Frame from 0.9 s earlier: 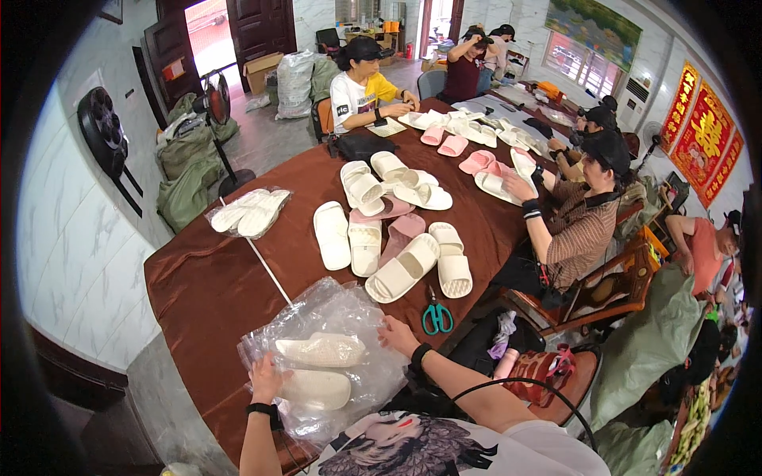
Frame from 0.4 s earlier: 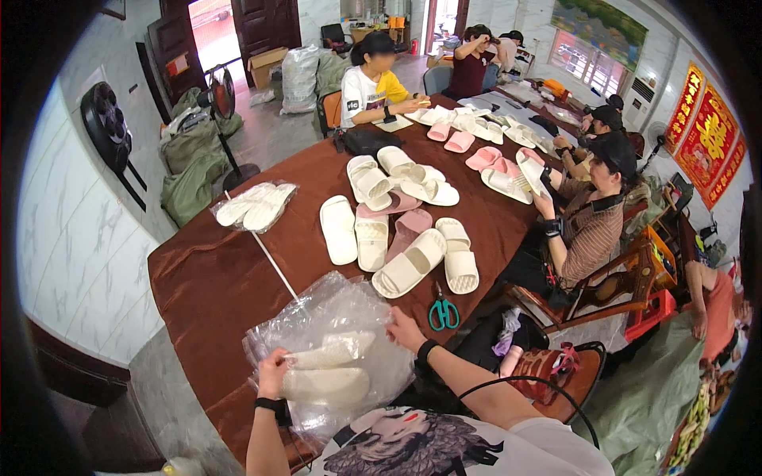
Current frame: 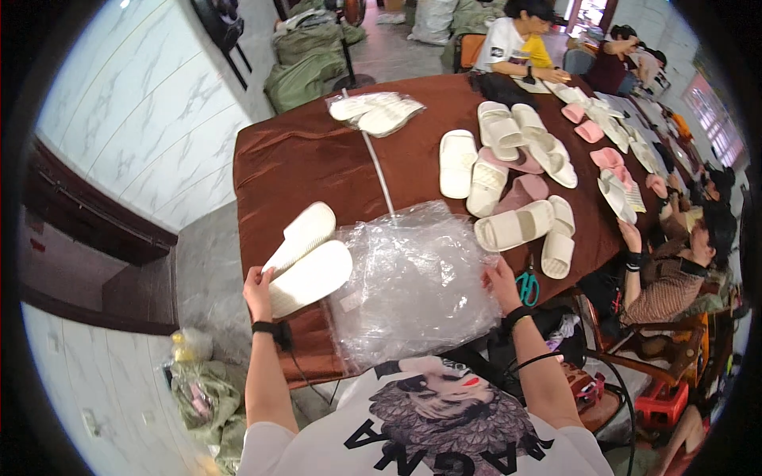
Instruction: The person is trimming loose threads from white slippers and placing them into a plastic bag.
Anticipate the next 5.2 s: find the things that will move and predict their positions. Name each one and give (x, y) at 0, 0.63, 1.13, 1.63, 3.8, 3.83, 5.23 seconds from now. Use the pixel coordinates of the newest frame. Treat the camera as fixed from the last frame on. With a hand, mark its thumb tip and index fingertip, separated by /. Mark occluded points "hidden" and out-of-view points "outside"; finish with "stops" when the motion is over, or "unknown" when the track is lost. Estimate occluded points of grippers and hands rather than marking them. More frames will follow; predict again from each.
pair of white slippers: (306, 259) (318, 243) (318, 243) (318, 243) (379, 252) (393, 264) (426, 311)
stack of clear plastic bags: (412, 286) (408, 284) (407, 287) (407, 283) (462, 296) stops
teal-handled scissors: (527, 283) (527, 283) (527, 283) (527, 283) (527, 283) (527, 283) (537, 302)
left hand: (269, 269)/(265, 273) (363, 284)/(358, 277) (373, 326)/(357, 294) (394, 307)/(377, 278) (367, 265)/(363, 249) (377, 275)/(374, 258) (414, 320)/(400, 309)
right hand: (486, 269)/(484, 262) (492, 254)/(484, 252) (480, 257)/(483, 237) (453, 281)/(450, 258) (500, 299)/(492, 285) (499, 297)/(492, 285) (540, 302)/(532, 293)

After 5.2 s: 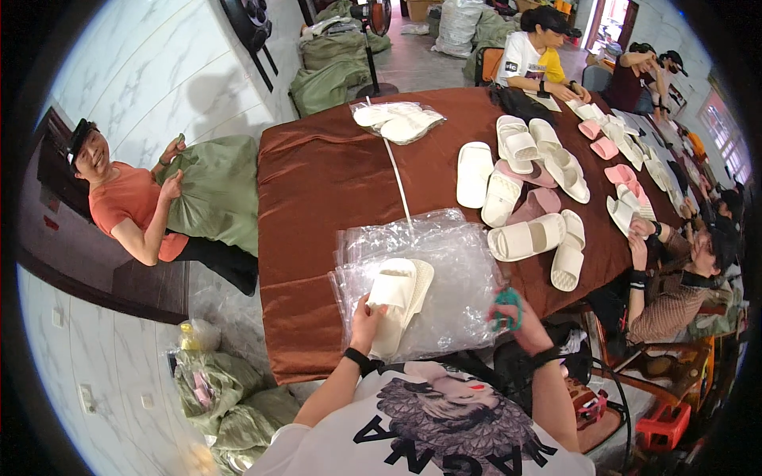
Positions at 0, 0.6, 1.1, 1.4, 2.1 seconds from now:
pair of white slippers: (398, 301) (400, 293) (399, 291) (401, 294) (381, 305)
teal-handled scissors: (506, 307) (442, 310) (428, 313) (422, 306) (523, 299)
left hand: (384, 307)/(374, 295) (393, 292)/(395, 282) (409, 280)/(407, 277) (410, 283)/(408, 280) (253, 291)/(256, 294)
right hand: (504, 304)/(499, 295) (441, 299)/(428, 311) (434, 298)/(419, 311) (432, 291)/(418, 303) (524, 297)/(528, 277)

